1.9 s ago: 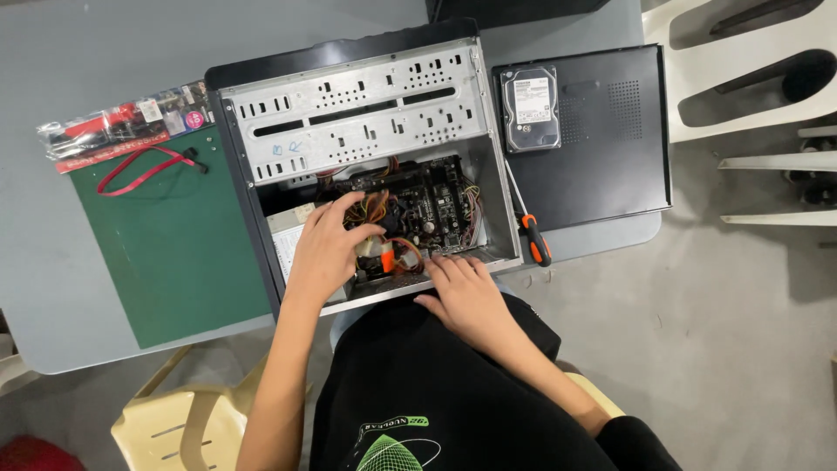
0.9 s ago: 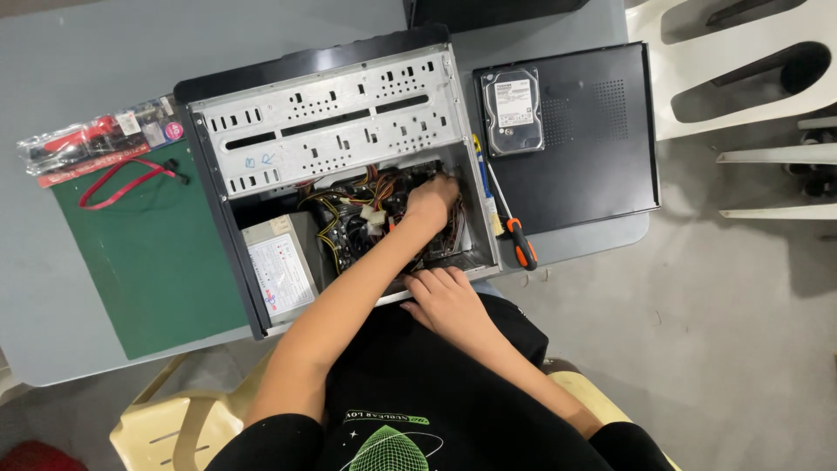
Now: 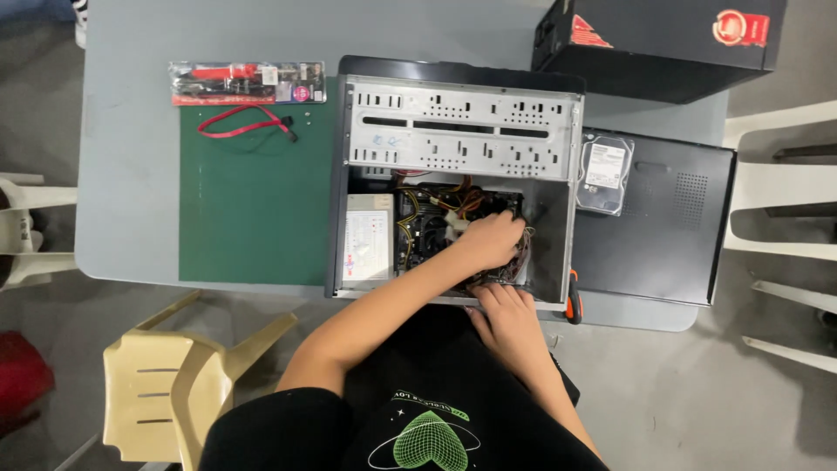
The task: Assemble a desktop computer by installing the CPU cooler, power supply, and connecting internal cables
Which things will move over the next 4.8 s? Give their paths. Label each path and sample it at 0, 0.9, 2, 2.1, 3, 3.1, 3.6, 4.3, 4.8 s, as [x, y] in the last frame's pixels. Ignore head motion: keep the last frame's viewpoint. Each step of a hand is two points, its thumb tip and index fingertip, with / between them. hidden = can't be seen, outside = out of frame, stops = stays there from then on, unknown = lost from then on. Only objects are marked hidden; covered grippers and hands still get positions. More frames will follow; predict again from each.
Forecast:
red SATA cable: [245, 122] [246, 119] [257, 192] [257, 184] [266, 191] stops
small silver screw: [309, 122] [309, 122] [309, 122] [309, 122] [306, 118] [310, 117] [301, 154] hidden hidden
left hand: [512, 244]/[515, 230] [258, 151]/[244, 120] [270, 212]/[274, 203] [272, 208]/[268, 198] [305, 118]/[289, 109] [316, 120]/[293, 107] [301, 154]/[294, 145] [295, 143]/[295, 137] [309, 152]/[300, 140]
right hand: [470, 312]/[472, 295] [469, 312]/[465, 289] [464, 310]/[463, 287] [466, 310]/[463, 287] [473, 310]/[462, 291] [468, 311]/[466, 292] [467, 311]/[466, 287] [613, 255]/[619, 247] [568, 192]/[634, 180]

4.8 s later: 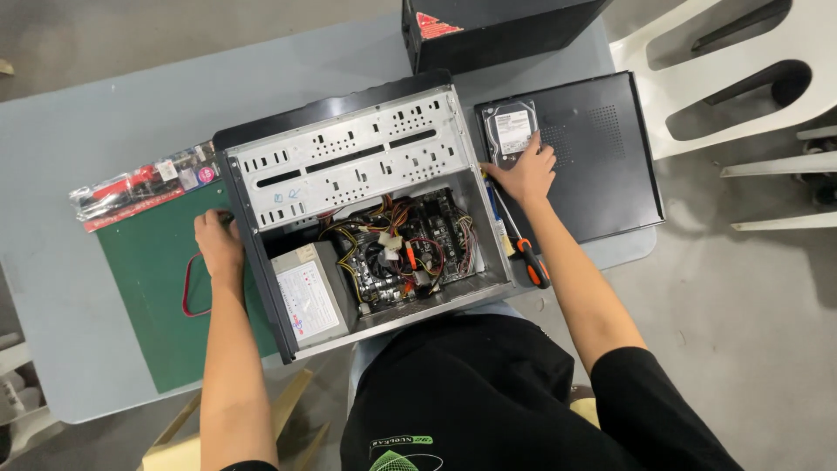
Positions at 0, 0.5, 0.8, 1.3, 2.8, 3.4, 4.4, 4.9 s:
3.5-inch hard drive: [511, 132] [531, 126] [555, 147] [421, 267] [445, 206] [444, 202] [446, 187] [441, 179]
small silver screw: hidden [172, 255] [224, 248] hidden hidden hidden hidden hidden
left hand: [233, 222]/[219, 215] [168, 258]/[152, 247] [224, 249]/[213, 239] [380, 277]/[423, 271] [458, 207]/[444, 194] [454, 183]/[444, 184] [443, 172]/[433, 180] [443, 166]/[424, 178]
right hand: [483, 167]/[538, 134] [532, 130]/[530, 125] [611, 154]/[545, 162] [478, 258]/[401, 292] [440, 237]/[460, 231] [437, 218]/[455, 214] [438, 193]/[450, 188] [444, 177]/[449, 176]

